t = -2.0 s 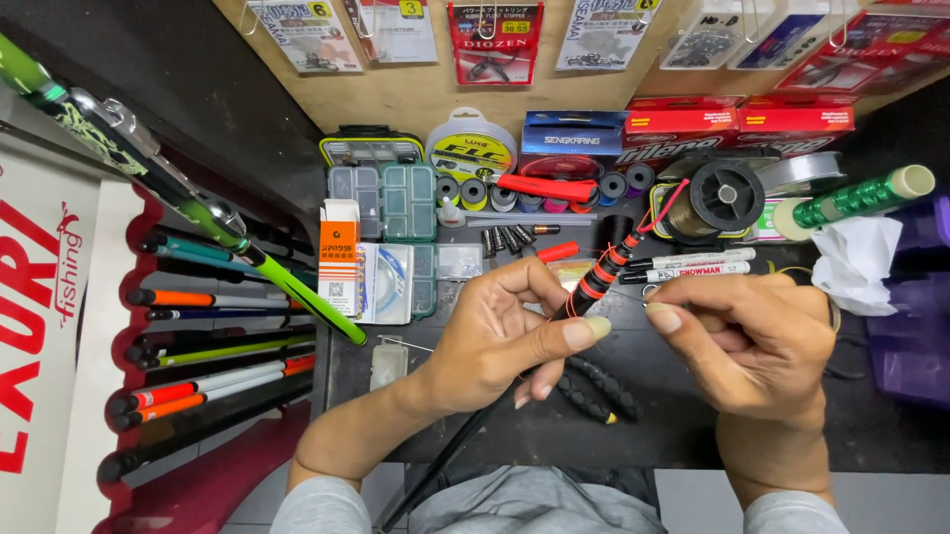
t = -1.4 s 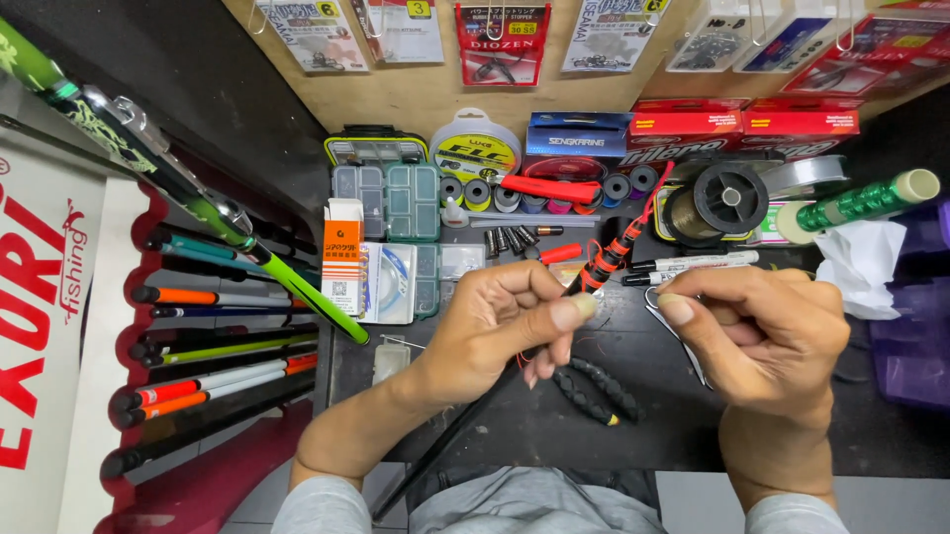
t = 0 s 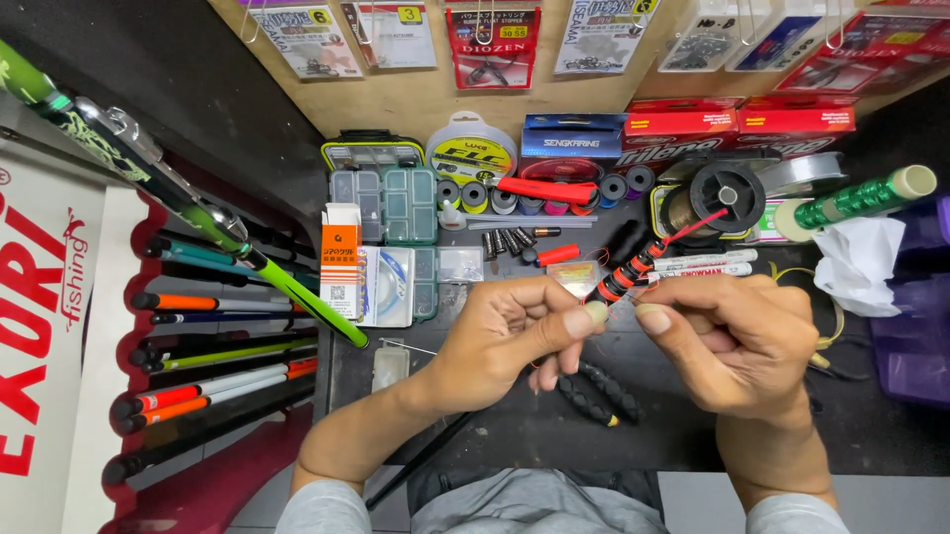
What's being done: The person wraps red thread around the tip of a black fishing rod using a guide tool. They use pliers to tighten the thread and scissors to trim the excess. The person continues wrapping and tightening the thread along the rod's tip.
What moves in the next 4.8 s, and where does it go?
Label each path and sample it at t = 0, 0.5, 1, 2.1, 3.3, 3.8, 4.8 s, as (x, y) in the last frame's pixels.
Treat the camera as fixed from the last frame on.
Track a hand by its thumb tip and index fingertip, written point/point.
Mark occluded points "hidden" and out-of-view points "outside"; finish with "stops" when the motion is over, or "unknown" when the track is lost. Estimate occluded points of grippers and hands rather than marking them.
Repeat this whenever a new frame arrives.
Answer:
black telescopic fishing rod with red bands: (546, 340) (555, 342) (557, 345) (540, 370) (542, 410) (562, 425) (567, 434)
red thread: (609, 294) (621, 298) (614, 308) (598, 324) (614, 363) (636, 357) (632, 386)
left hand: (590, 322)/(582, 344) (595, 329)/(593, 341) (610, 359)/(612, 329) (540, 267)/(549, 248) (598, 399)/(590, 363) (573, 372)/(572, 345) (623, 425)/(626, 394)
right hand: (645, 304)/(647, 296) (646, 308)/(653, 288) (643, 303)/(642, 290) (643, 297)/(652, 300) (647, 348)/(633, 316) (663, 356)/(650, 342) (645, 373)/(623, 345)

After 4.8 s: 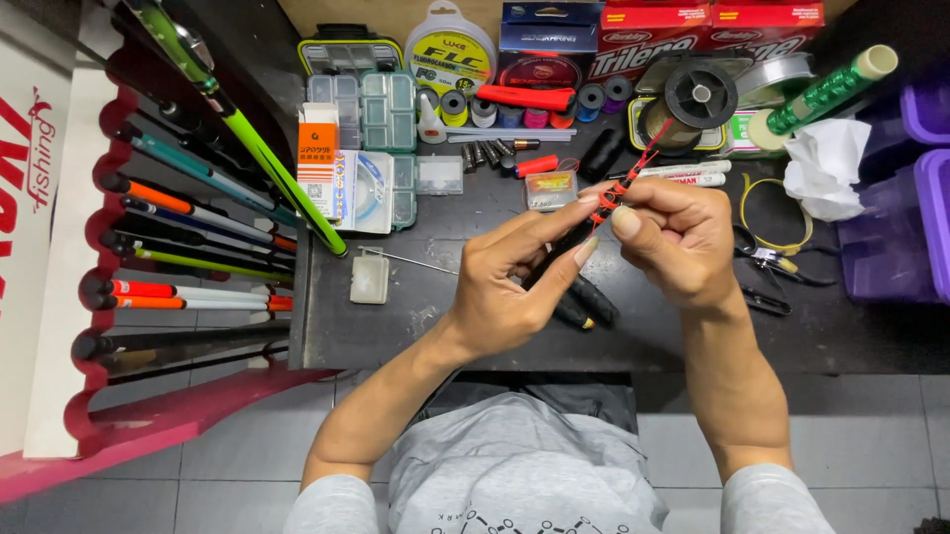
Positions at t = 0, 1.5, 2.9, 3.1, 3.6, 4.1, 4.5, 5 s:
black telescopic fishing rod with red bands: (537, 271) (472, 280) (456, 293) (456, 297) (470, 308) (483, 318) (480, 320) (488, 318)
black-handled scissors: hidden (704, 232) (577, 269) (625, 251) (678, 256) (645, 240) stops
red thread: (600, 217) (502, 220) (493, 225) (499, 227) (521, 245) (536, 258) stops
left hand: (588, 242)/(590, 195) (494, 246)/(491, 220) (483, 249)/(486, 222) (488, 254)/(491, 227) (513, 278)/(504, 242) (534, 296)/(522, 254) (524, 291)/(526, 258) (520, 284)/(523, 259)
right hand: (614, 217)/(594, 198) (713, 260)/(723, 217) (580, 302)/(559, 256) (608, 276)/(619, 229) (679, 292)/(698, 241) (599, 298)/(605, 273) (541, 289)/(529, 299) (536, 279)/(589, 245)

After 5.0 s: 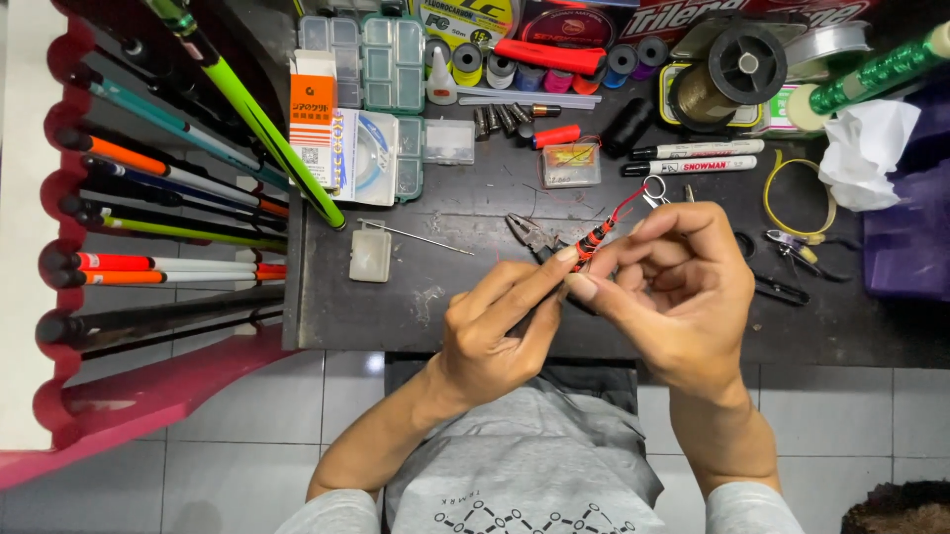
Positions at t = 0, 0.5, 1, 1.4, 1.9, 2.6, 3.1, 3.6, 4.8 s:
black telescopic fishing rod with red bands: (520, 320) (519, 321) (524, 324) (524, 325) (523, 325) (524, 323) (524, 321) (526, 317) (561, 332)
red thread: (582, 260) (583, 259) (591, 259) (590, 256) (588, 256) (585, 256) (584, 258) (591, 253) (644, 301)
left hand: (554, 281)/(566, 257) (555, 278)/(567, 254) (557, 282)/(572, 259) (556, 282)/(573, 259) (558, 279)/(570, 254) (557, 277)/(568, 255) (558, 275)/(569, 253) (559, 274)/(573, 248) (599, 287)/(618, 258)
right hand: (576, 278)/(642, 245) (581, 278)/(653, 248) (595, 269)/(583, 225) (594, 265)/(584, 238) (593, 261)/(591, 249) (595, 259)/(586, 237) (597, 254)/(589, 244) (631, 273)/(627, 259) (714, 383)/(625, 356)

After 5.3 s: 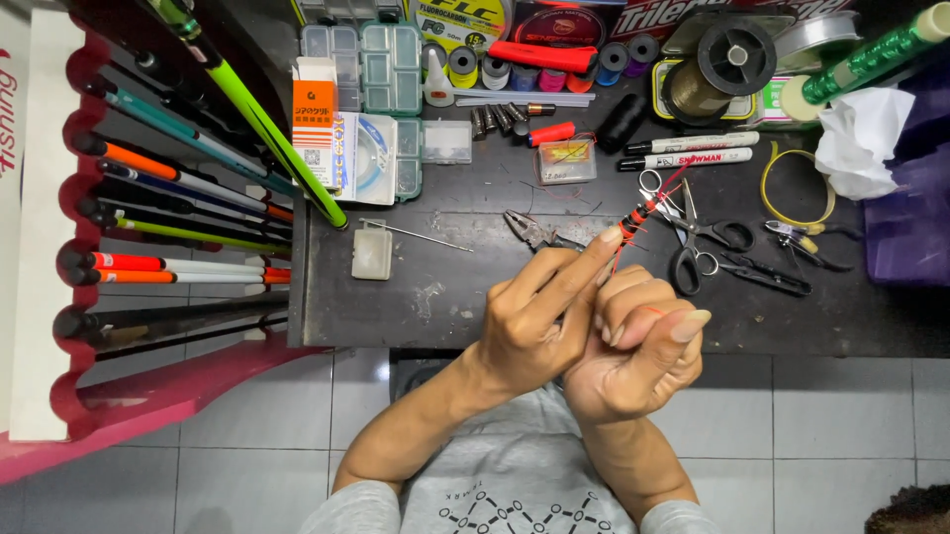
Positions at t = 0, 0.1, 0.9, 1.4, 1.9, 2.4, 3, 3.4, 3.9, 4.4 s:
black telescopic fishing rod with red bands: (563, 314) (563, 314) (486, 272) (451, 273) (474, 274) (488, 267) (512, 264) (542, 249) (579, 229) (593, 173)
black-handled scissors: (695, 236) (695, 236) (695, 236) (695, 236) (691, 234) (696, 233) (724, 198) (717, 188) stops
small silver scissors: (677, 223) (677, 223) (677, 223) (677, 223) (677, 223) (677, 223) (666, 226) (673, 221) (758, 187) hidden
red thread: (617, 264) (618, 263) (538, 199) (491, 198) (523, 204) (539, 202) (552, 215) (584, 203) (641, 180) (657, 112)
left hand: (591, 267)/(614, 237) (595, 266)/(614, 239) (527, 224)/(529, 186) (490, 229)/(444, 170) (532, 248)/(514, 220) (533, 242)/(528, 217) (555, 251)/(544, 237) (587, 235)/(568, 223) (643, 218)/(622, 210) (668, 143)/(652, 160)
right hand: (670, 317)/(598, 336) (668, 313)/(600, 337) (565, 215)/(541, 240) (484, 281)/(490, 267) (687, 236)/(686, 234) (682, 250)/(702, 236) (655, 230)/(676, 216) (659, 223)/(676, 225) (715, 172)/(700, 206) (909, 43)/(837, 56)

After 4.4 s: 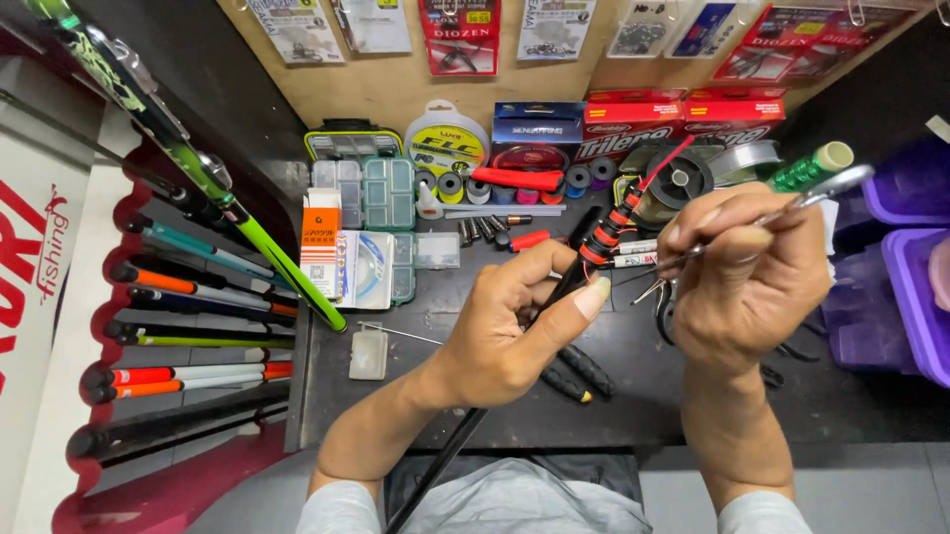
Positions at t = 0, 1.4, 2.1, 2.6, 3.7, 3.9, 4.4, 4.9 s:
black telescopic fishing rod with red bands: (543, 316) (525, 262) (522, 258) (524, 257) (531, 265) stops
red thread: (588, 270) (559, 224) (564, 220) (564, 211) (572, 216) stops
left hand: (597, 296)/(589, 304) (561, 250)/(578, 226) (565, 238)/(576, 229) (558, 240)/(569, 201) (568, 246)/(566, 217) (573, 254)/(558, 218) (574, 251)/(562, 221) (567, 247)/(559, 229)
right hand: (747, 240)/(717, 228) (588, 227)/(609, 216) (593, 215)/(597, 218) (585, 214)/(602, 209) (594, 213)/(605, 216) (596, 214)/(611, 212) (601, 211)/(609, 215) (602, 204)/(602, 214)

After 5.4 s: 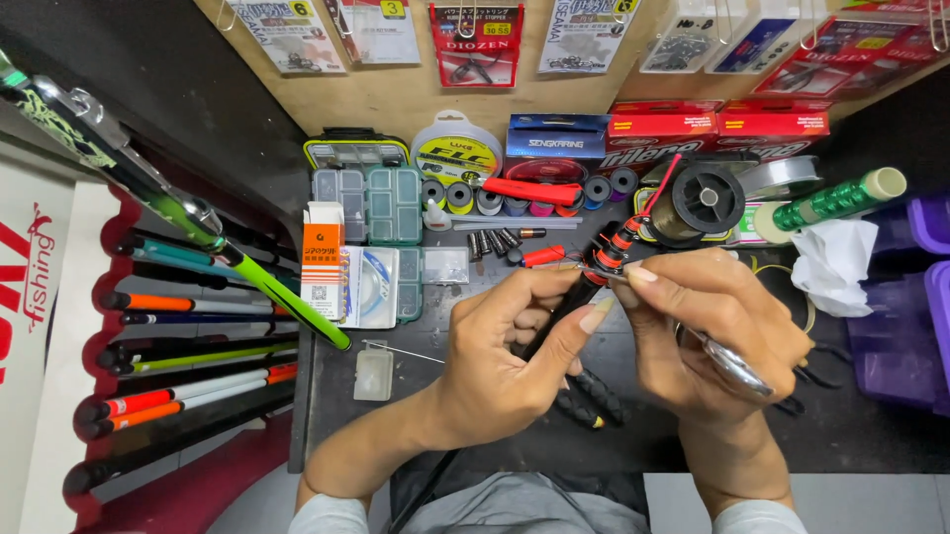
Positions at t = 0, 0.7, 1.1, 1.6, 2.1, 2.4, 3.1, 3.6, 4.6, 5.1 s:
black telescopic fishing rod with red bands: (545, 332) (549, 331) (547, 335) (543, 335) (555, 341) (553, 342) (545, 347) (546, 349) (469, 406) (464, 413)
small silver scissors: hidden hidden hidden hidden hidden hidden hidden hidden (624, 374) (621, 413)
red thread: (594, 276) (596, 271) (597, 281) (593, 280) (599, 284) (598, 285) (596, 288) (596, 283) (477, 434) (477, 434)
left hand: (594, 316)/(581, 288) (602, 313)/(588, 278) (595, 326)/(595, 286) (592, 317)/(578, 289) (604, 318)/(586, 283) (603, 324)/(593, 287) (593, 323)/(575, 297) (597, 313)/(580, 279) (547, 320)/(534, 301) (577, 324)/(561, 331)
right hand: (619, 276)/(638, 284) (635, 266)/(654, 270) (628, 272)/(651, 277) (621, 281)/(639, 290) (654, 275)/(673, 285) (651, 284)/(670, 286) (618, 291)/(634, 299) (655, 310)/(669, 311) (627, 356)/(638, 352) (551, 423)/(578, 358)

